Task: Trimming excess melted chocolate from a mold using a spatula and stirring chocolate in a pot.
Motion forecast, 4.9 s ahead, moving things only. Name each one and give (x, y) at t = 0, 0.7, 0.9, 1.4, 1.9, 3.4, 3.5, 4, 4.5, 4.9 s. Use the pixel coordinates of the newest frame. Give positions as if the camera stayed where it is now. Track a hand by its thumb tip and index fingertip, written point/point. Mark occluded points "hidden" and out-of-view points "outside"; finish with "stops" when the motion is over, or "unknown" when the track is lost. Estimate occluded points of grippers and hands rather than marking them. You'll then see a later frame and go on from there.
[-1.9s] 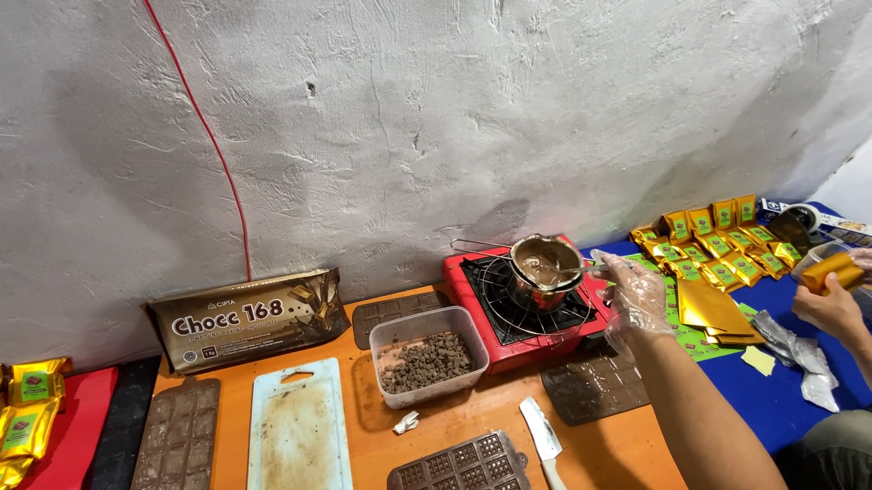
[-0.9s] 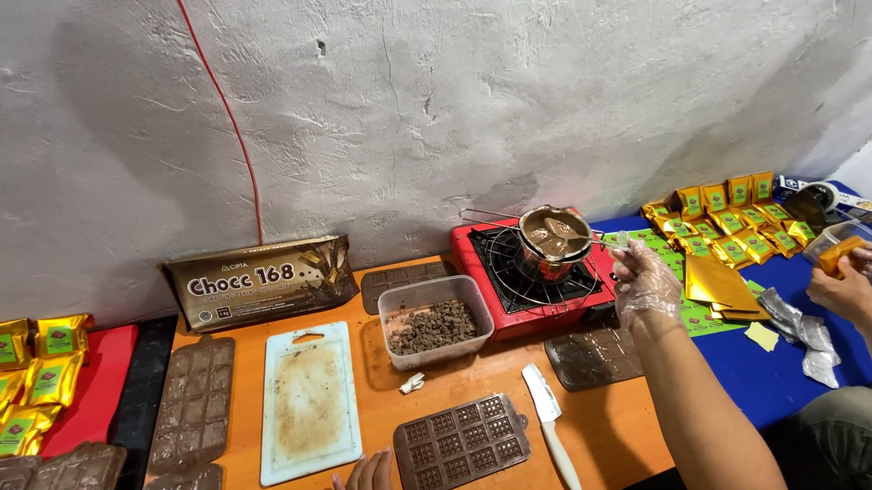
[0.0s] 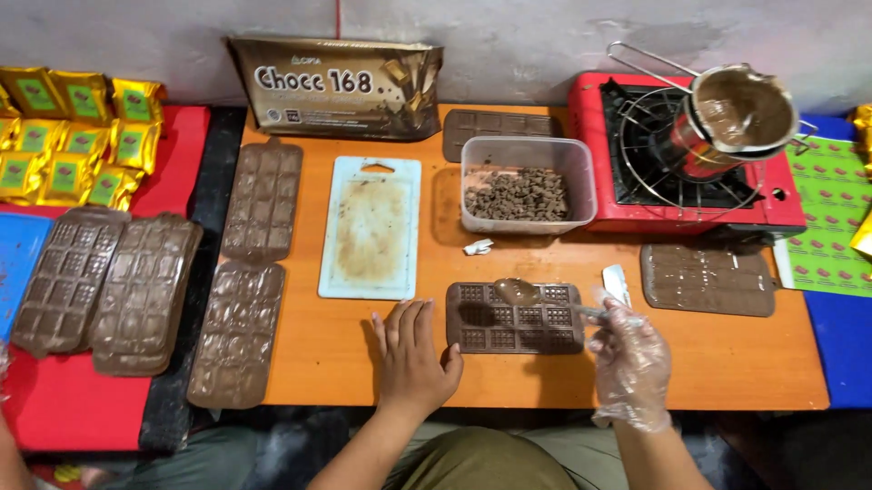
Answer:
metal spoon: (545, 301) (504, 304) (503, 303) (501, 302) (502, 305) (499, 303) (497, 303) (489, 309) (496, 310) (500, 312)
right hand: (612, 312)/(606, 304) (549, 321)/(546, 311) (547, 320)/(543, 312) (543, 321)/(540, 315) (547, 323)/(542, 317) (541, 332)/(536, 323) (536, 332)/(529, 324) (531, 337)/(520, 327) (546, 338)/(535, 332) (546, 339)/(536, 333)

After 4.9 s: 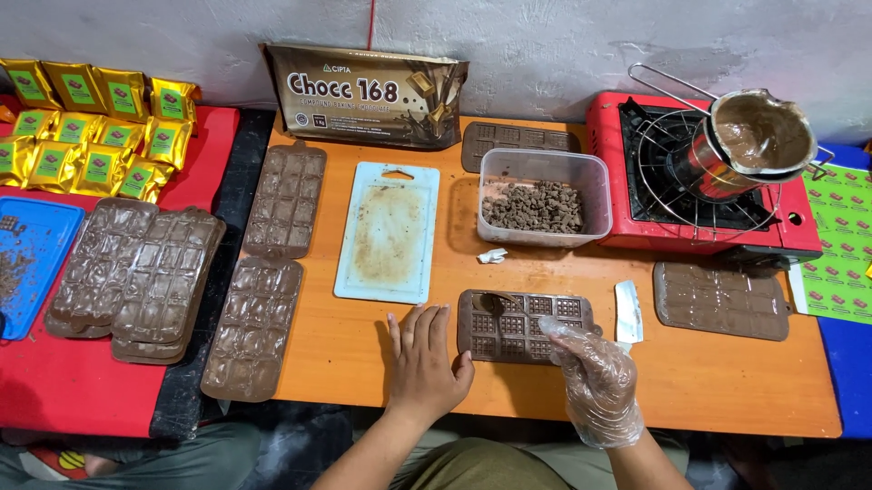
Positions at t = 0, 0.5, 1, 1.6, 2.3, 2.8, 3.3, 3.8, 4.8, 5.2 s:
metal spoon: (516, 316) (515, 320) (505, 321) (501, 325) (515, 328) (514, 327) (515, 319) (515, 314) (502, 310) (498, 311)
right hand: (561, 345)/(552, 338) (559, 352)/(553, 344) (548, 348)/(538, 337) (545, 353)/(537, 347) (561, 357)/(555, 343) (561, 355)/(556, 341) (560, 351)/(556, 339) (563, 341)/(557, 331) (546, 345)/(539, 336) (544, 347)/(534, 336)

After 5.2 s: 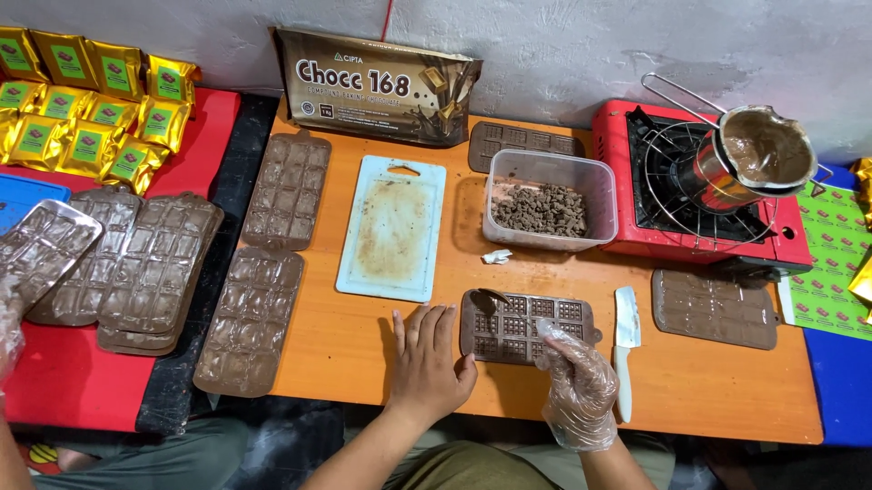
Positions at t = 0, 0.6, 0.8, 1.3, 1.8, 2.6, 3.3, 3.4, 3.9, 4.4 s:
metal spoon: (510, 312) (515, 314) (512, 314) (524, 315) (526, 317) (525, 332) (512, 333) (511, 332) (522, 338) (528, 323)
right hand: (554, 349)/(546, 338) (557, 352)/(553, 335) (555, 350)/(548, 339) (562, 352)/(558, 339) (569, 353)/(564, 341) (569, 371)/(566, 361) (557, 369)/(550, 355) (558, 367)/(552, 355) (571, 378)/(566, 365) (575, 362)/(573, 350)

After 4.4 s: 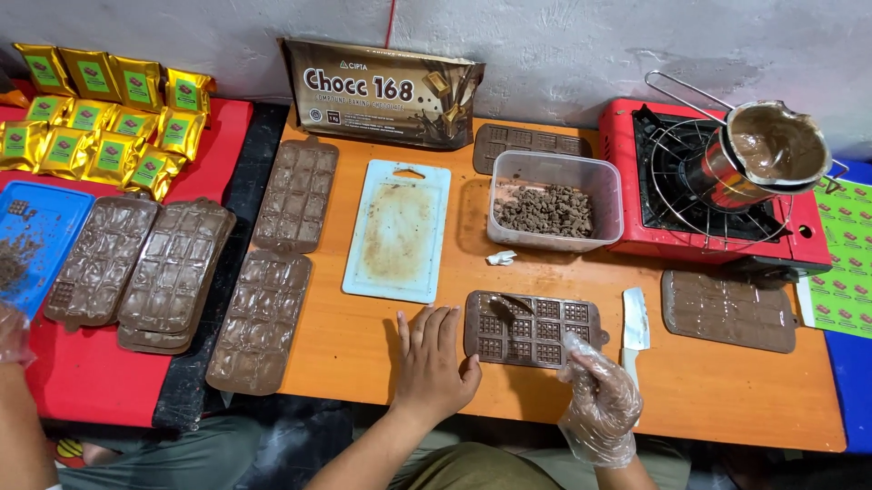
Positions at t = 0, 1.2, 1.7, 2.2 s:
metal spoon: (529, 324) (502, 336) (527, 337) (537, 317)
right hand: (576, 363)/(574, 351) (549, 371)/(544, 357) (572, 376)/(567, 363) (578, 354)/(572, 341)

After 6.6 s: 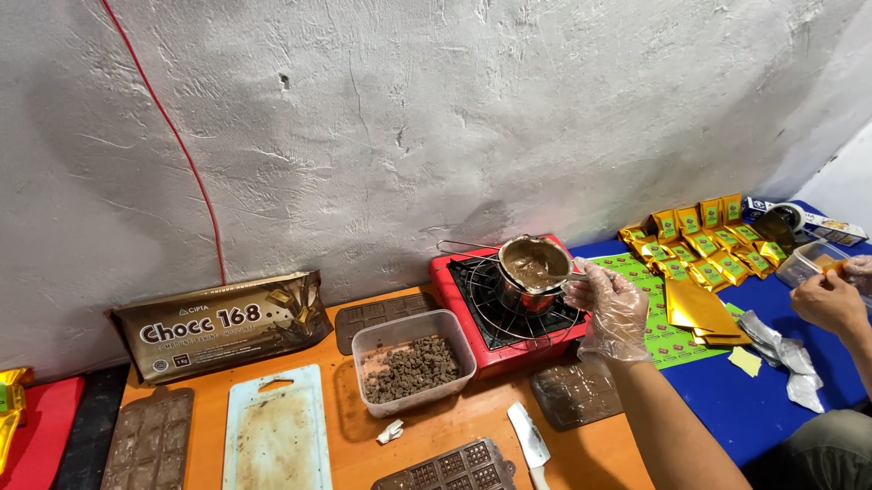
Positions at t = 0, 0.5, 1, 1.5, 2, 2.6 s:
metal spoon: (556, 278) (560, 269) (574, 285) (476, 463) (451, 478) (443, 480)
right hand: (587, 266)/(589, 268) (608, 267)/(608, 268) (636, 288)/(632, 292) (536, 455)/(528, 445) outside/(489, 484) outside

